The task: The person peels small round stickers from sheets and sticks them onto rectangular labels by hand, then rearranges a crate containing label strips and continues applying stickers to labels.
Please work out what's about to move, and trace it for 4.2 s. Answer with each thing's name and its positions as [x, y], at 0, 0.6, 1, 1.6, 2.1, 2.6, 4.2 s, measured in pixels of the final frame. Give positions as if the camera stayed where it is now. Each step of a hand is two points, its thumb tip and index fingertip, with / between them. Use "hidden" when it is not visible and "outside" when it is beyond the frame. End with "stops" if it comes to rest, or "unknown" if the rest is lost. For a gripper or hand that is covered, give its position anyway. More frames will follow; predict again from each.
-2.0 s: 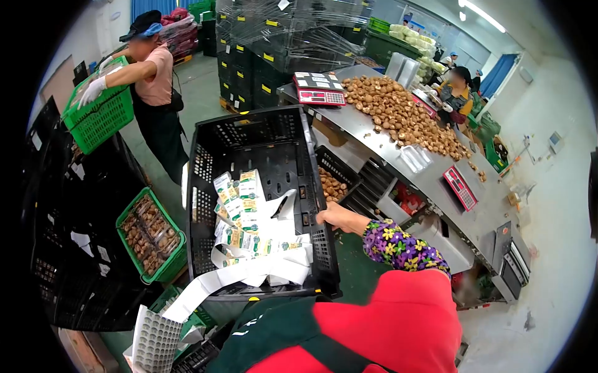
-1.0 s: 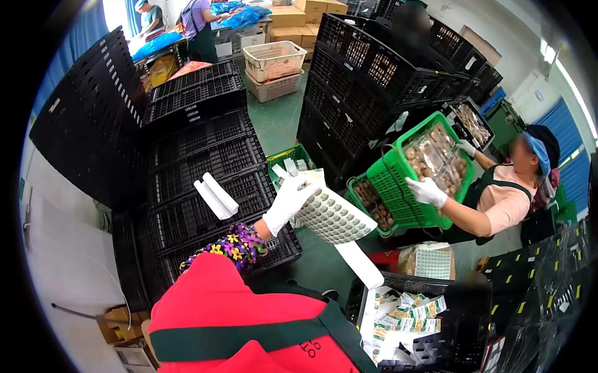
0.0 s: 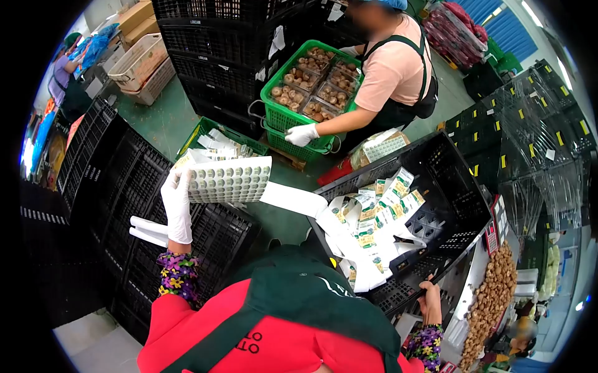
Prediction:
black plastic crate: [402, 224] [401, 211] [403, 215] [403, 217] [402, 217] [402, 217] [397, 161]
sheet of round stickers: [228, 180] [225, 181] [230, 181] [234, 180] [232, 180] [233, 180] [266, 172]
long strip of rectangular labels: [348, 233] [351, 228] [353, 231] [353, 234] [351, 233] [353, 233] [377, 198]
left hand: [187, 169]/[191, 173] [183, 173]/[188, 178] [187, 170]/[192, 172] [193, 168]/[197, 170] [189, 167]/[194, 170] [191, 170]/[195, 172] [220, 151]/[220, 141]
right hand: [422, 284]/[424, 277] [424, 273]/[425, 268] [423, 280]/[424, 268] [423, 283]/[424, 276] [422, 282]/[423, 273] [424, 279]/[430, 279] [444, 220]/[441, 219]

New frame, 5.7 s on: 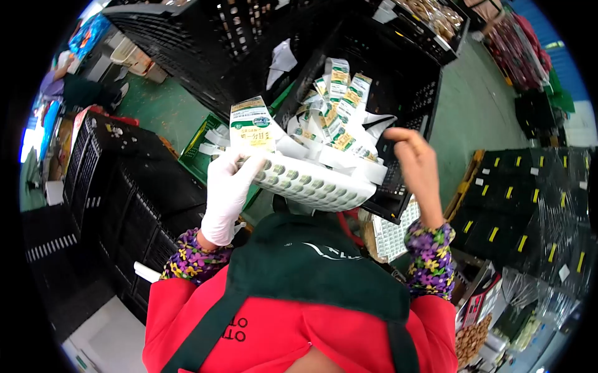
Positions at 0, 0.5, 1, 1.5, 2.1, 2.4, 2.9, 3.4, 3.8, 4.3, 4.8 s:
sheet of round stickers: [313, 184] [358, 176] [370, 187] [374, 204] [377, 200] [376, 198] [396, 225] [389, 226] [393, 218] [385, 239] [389, 213]
long strip of rectangular labels: [299, 140] [329, 128] [346, 139] [368, 155] [370, 155] [370, 154] [395, 173] [385, 166] [380, 163] [405, 167] [379, 166]
left hand: [261, 157]/[264, 156] [312, 146]/[314, 144] [328, 162]/[329, 155] [336, 169]/[340, 164] [350, 168]/[353, 164] [354, 165]/[355, 163] [381, 205]/[383, 202] [376, 212]/[378, 207] [386, 213]/[388, 205] [375, 232]/[374, 227] [383, 213]/[387, 205]
right hand: [399, 148]/[391, 137] [404, 185]/[417, 167] [405, 198]/[411, 181] [421, 198]/[409, 203] [412, 204]/[417, 202] [411, 213]/[413, 211] [419, 138]/[413, 140] [450, 135]/[445, 138] [396, 179]/[398, 187] [431, 145]/[424, 146] [401, 180]/[406, 172]

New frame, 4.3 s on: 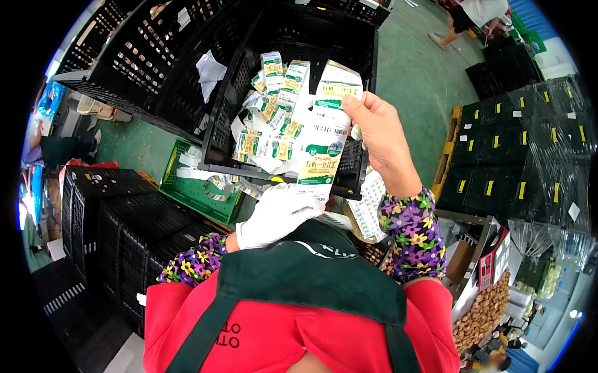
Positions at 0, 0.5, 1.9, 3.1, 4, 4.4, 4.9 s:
sheet of round stickers: [332, 220] [320, 190] [310, 178] [326, 205] [332, 187] [319, 190] [325, 188]
long strip of rectangular labels: [325, 135] [290, 143] [275, 133] [310, 137] [291, 132] [279, 136] [286, 139]
left hand: [316, 214]/[316, 209] [312, 192]/[314, 182] [282, 160]/[287, 147] [315, 184]/[318, 181] [307, 177]/[308, 168] [300, 177]/[300, 169] [302, 180]/[302, 172]
right hand: [344, 101]/[340, 105] [318, 150]/[324, 140] [338, 178]/[345, 159] [321, 104]/[321, 109] [303, 143]/[310, 145] [324, 129]/[320, 123] [306, 149]/[313, 142]

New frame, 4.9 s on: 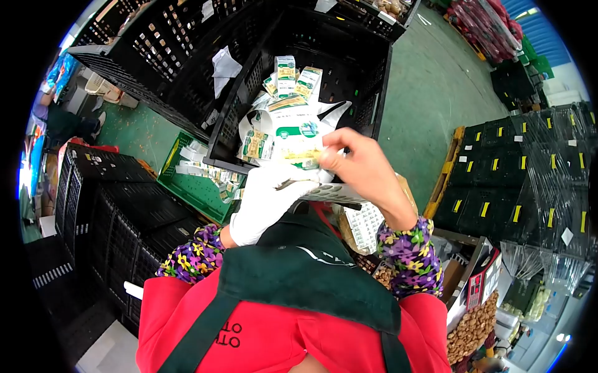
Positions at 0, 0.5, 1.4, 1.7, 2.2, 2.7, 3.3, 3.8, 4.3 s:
sheet of round stickers: [332, 194] [328, 204] [313, 177] [313, 184] [342, 205] [325, 191] [326, 196] [333, 194] [317, 201]
long strip of rectangular labels: [299, 142] [303, 143] [291, 130] [297, 136] [314, 141] [302, 135] [297, 140] [305, 143] [294, 144]
left hand: [311, 184]/[311, 176] [315, 195]/[313, 189] [290, 154]/[293, 151] [306, 163]/[305, 158] [323, 189]/[325, 186] [315, 179]/[314, 174] [310, 182]/[308, 180] [317, 193]/[317, 184] [311, 186]/[309, 181]
right hand: [317, 154]/[324, 148] [334, 144]/[337, 126] [340, 176]/[348, 174] [332, 165]/[335, 157] [332, 111]/[330, 114] [321, 146]/[325, 155] [343, 119]/[342, 118] [315, 152]/[316, 155] [310, 153]/[315, 136]

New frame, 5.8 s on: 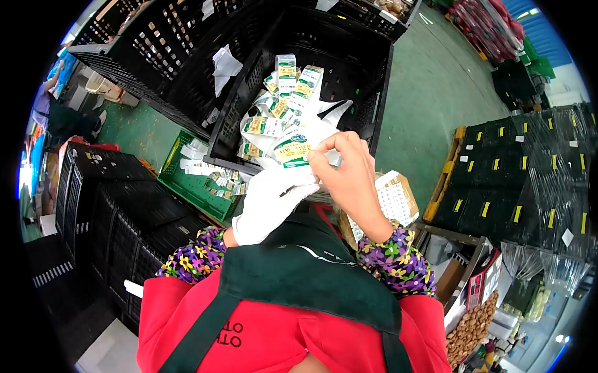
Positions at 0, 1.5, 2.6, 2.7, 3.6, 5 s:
sheet of round stickers: [320, 196] [317, 182] [326, 195] [326, 191] [317, 198] [316, 185]
long strip of rectangular labels: [293, 147] [290, 128] [295, 139] [296, 140] [292, 144] [280, 131]
left hand: [312, 188]/[312, 178] [266, 147]/[269, 144] [311, 187]/[310, 180] [315, 188]/[313, 180] [312, 186]/[310, 179] [293, 165]/[295, 154]
right hand: [315, 158]/[326, 152] [370, 174]/[375, 164] [329, 141]/[331, 151] [323, 144]/[325, 155] [311, 157]/[313, 148] [339, 162]/[343, 149]

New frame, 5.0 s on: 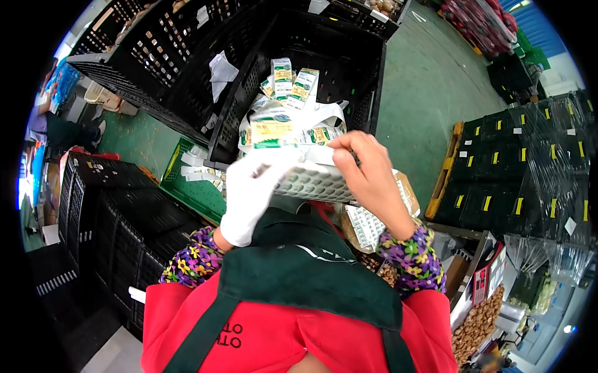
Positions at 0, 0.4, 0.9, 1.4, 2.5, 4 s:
sheet of round stickers: [313, 182] [313, 191] [308, 175] [309, 178] [313, 178] [321, 192]
long strip of rectangular labels: [276, 131] [279, 124] [276, 124] [280, 121] [283, 123] [296, 132]
left hand: [289, 164]/[291, 153] [272, 151]/[273, 146] [273, 153]/[278, 143] [278, 152]/[283, 143] [277, 150]/[278, 144] [293, 158]/[295, 150]
right hand: [334, 158]/[338, 146] [344, 187]/[350, 190] [343, 170]/[347, 166] [342, 172]/[348, 164] [351, 168]/[354, 168] [361, 182]/[362, 180]

